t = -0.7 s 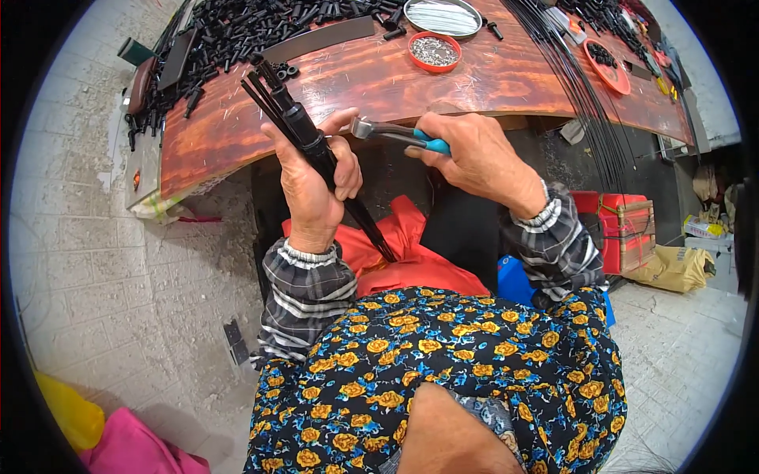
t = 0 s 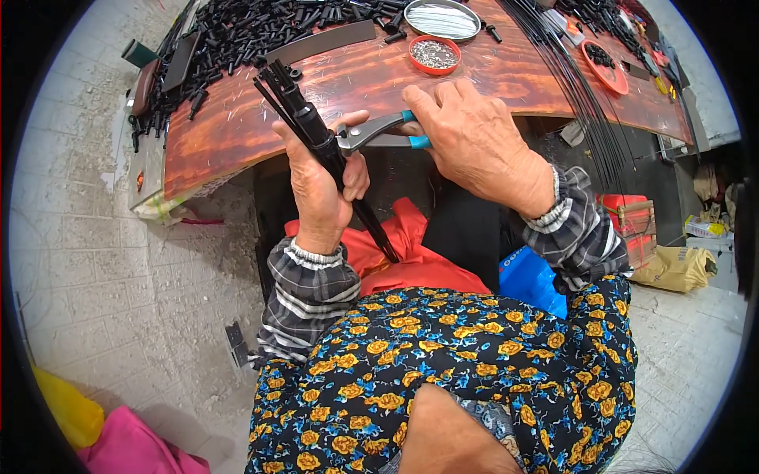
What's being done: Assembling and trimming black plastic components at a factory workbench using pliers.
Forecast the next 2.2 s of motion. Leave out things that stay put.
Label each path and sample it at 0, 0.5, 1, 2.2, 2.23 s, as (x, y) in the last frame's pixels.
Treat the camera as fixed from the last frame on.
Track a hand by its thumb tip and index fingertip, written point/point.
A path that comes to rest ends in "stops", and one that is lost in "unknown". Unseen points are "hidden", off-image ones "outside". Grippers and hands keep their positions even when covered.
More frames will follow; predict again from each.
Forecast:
black umbrella rib bundle: (333, 165) (328, 167) (324, 165) (175, 241) (171, 242)
teal-handled pliers: (400, 130) (388, 143) (393, 130) (381, 80) (381, 80)
left hand: (268, 128)/(370, 120) (262, 134)/(356, 121) (259, 133)/(357, 120) (93, 190)/(103, 172) (86, 197)/(96, 179)
right hand: (425, 131)/(419, 101) (403, 148)/(412, 133) (403, 134)/(421, 119) (391, 267)/(392, 257) (391, 268)/(392, 259)

